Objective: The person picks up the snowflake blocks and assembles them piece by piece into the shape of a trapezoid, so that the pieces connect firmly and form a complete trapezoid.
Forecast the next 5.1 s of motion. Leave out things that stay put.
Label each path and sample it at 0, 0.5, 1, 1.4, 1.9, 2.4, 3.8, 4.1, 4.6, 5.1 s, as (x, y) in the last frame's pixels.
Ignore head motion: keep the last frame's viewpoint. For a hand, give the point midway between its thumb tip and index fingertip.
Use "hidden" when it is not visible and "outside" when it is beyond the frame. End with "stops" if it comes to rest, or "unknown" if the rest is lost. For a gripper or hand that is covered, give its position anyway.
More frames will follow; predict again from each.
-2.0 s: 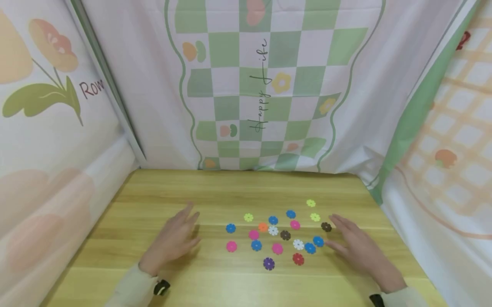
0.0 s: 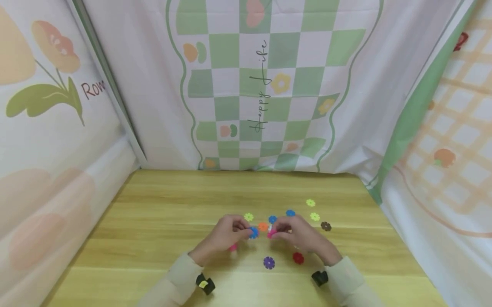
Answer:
blue snowflake block: (253, 232) (252, 228) (252, 229) (253, 230) (244, 226) (214, 210) (233, 222) (236, 223) stops
pink snowflake block: (272, 233) (264, 225) (262, 227) (261, 229) (240, 217) (221, 206) (241, 219) (244, 221) stops
blue snowflake block: (230, 227) (230, 227) (230, 227) (230, 227) (230, 227) (230, 227) (254, 217) stops
left hand: (263, 232) (259, 228) (260, 230) (261, 231) (251, 225) (223, 210) (241, 222) stops
right hand: (281, 237) (275, 227) (272, 230) (270, 232) (263, 230) (246, 224) (266, 216) stops

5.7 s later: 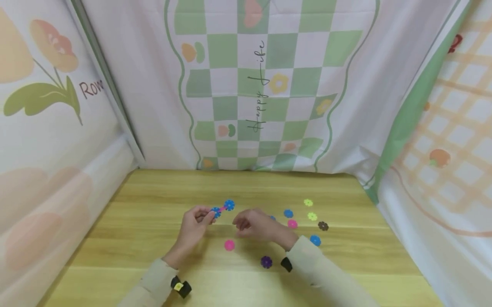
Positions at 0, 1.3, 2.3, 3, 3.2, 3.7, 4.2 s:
blue snowflake block: (215, 212) (227, 220) (235, 225) (241, 227) (242, 231) (241, 246) (231, 242)
pink snowflake block: (222, 209) hidden (243, 222) (247, 224) (248, 226) (246, 240) (236, 236)
blue snowflake block: (229, 206) (241, 213) (250, 218) (253, 220) (255, 222) (254, 235) (241, 231)
pink snowflake block: (229, 245) (256, 217) (261, 214) (262, 216) (262, 216) (259, 227) (246, 222)
left hand: (224, 213) (235, 221) (244, 225) (250, 228) (250, 226) (268, 227) (257, 223)
right hand: (245, 230) (268, 218) (274, 215) (273, 216) (273, 217) (271, 227) (263, 225)

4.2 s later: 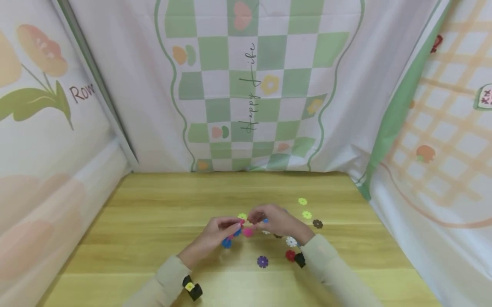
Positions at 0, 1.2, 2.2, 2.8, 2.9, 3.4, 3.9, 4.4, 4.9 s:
blue snowflake block: (227, 243) (228, 236) (235, 241) (233, 244) (233, 243) (239, 252) (237, 256) (237, 258) (239, 260)
pink snowflake block: (231, 237) hidden hidden hidden hidden (241, 243) (238, 247) (238, 250) (240, 250)
blue snowflake block: (237, 232) (234, 222) (240, 224) (239, 230) (240, 230) (242, 236) (239, 239) stops
pink snowflake block: (248, 232) (254, 210) (248, 216) (245, 217) (245, 217) (245, 220) (240, 223) stops
orange snowflake block: (256, 226) (256, 226) (256, 226) (256, 226) (256, 226) (256, 226) (256, 226) (256, 226) (253, 216)
right hand: (258, 225) (265, 210) (261, 215) (257, 218) (257, 217) (254, 217) (264, 221) (266, 226) (265, 216)

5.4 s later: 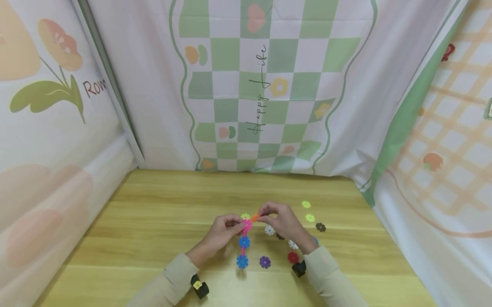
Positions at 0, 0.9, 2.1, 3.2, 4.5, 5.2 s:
blue snowflake block: (242, 262) (235, 264) (231, 262) (232, 262) (242, 276) (243, 276)
pink snowflake block: (243, 252) (237, 255) (232, 252) (235, 253) (241, 266) (242, 266)
blue snowflake block: (244, 242) (239, 246) (233, 243) (237, 244) (240, 256) (242, 257)
pink snowflake block: (245, 232) (241, 235) (235, 233) (239, 235) (239, 245) (241, 246)
pink snowflake block: (247, 225) (243, 229) (236, 226) (241, 229) (239, 238) (241, 239)
orange snowflake block: (255, 218) (250, 223) (242, 220) (247, 224) (244, 231) (246, 231)
yellow-green snowflake block: (245, 217) (245, 217) (249, 211) (252, 219) (249, 225) (251, 225)
white snowflake block: (270, 230) (270, 230) (270, 230) (270, 230) (268, 230) (264, 221)
left hand: (257, 225) (253, 227) (246, 225) (251, 227) (257, 224) (259, 224)
right hand: (267, 219) (260, 223) (260, 210) (262, 217) (279, 231) (275, 220)

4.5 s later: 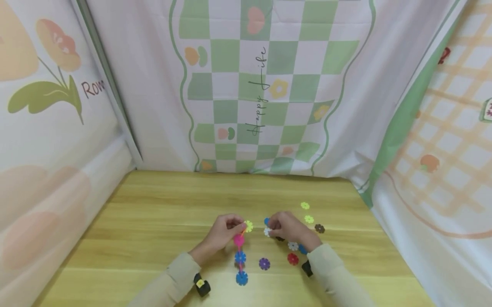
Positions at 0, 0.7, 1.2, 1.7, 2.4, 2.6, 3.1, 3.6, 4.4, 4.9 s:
white snowflake block: (268, 231) (263, 222) (259, 218) (258, 219) stops
blue snowflake block: (268, 222) (268, 222) (268, 222) (268, 222) (268, 222) (268, 222) (268, 222) (269, 221) (265, 209) (259, 213)
right hand: (279, 232) (275, 221) (269, 216) (269, 219) (267, 221) (268, 220) (278, 218) (279, 222) (274, 208) (268, 212)

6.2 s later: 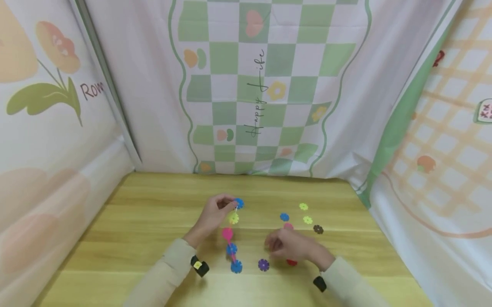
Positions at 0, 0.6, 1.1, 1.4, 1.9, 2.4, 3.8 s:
blue snowflake block: (236, 266) (238, 258) (241, 264) (244, 267) (246, 270) (255, 272) (267, 263)
pink snowflake block: (234, 258) (235, 250) (237, 257) (240, 258) (242, 261) (250, 264) (261, 257)
blue snowflake block: (231, 249) (232, 243) (234, 248) (236, 250) (239, 253) (246, 255) (255, 250)
pink snowflake block: (229, 240) (228, 234) (230, 240) (233, 241) (235, 244) (241, 247) (248, 244)
pink snowflake block: (228, 234) (226, 227) (228, 233) (230, 235) (233, 237) (238, 241) (243, 239)
orange snowflake block: (230, 226) (227, 220) (229, 225) (232, 227) (235, 229) (239, 232) (242, 232)
yellow-green snowflake block: (233, 218) (230, 213) (232, 217) (234, 219) (237, 221) (240, 224) (240, 226)
purple snowflake block: (264, 265) (263, 264) (252, 225) (249, 217) (246, 212) (246, 214) (243, 214)
left hand: (248, 203) (243, 197) (245, 202) (247, 204) (250, 205) (252, 208) (254, 216)
right hand: (277, 251) (273, 265) (263, 227) (259, 219) (255, 216) (255, 214) (288, 236)

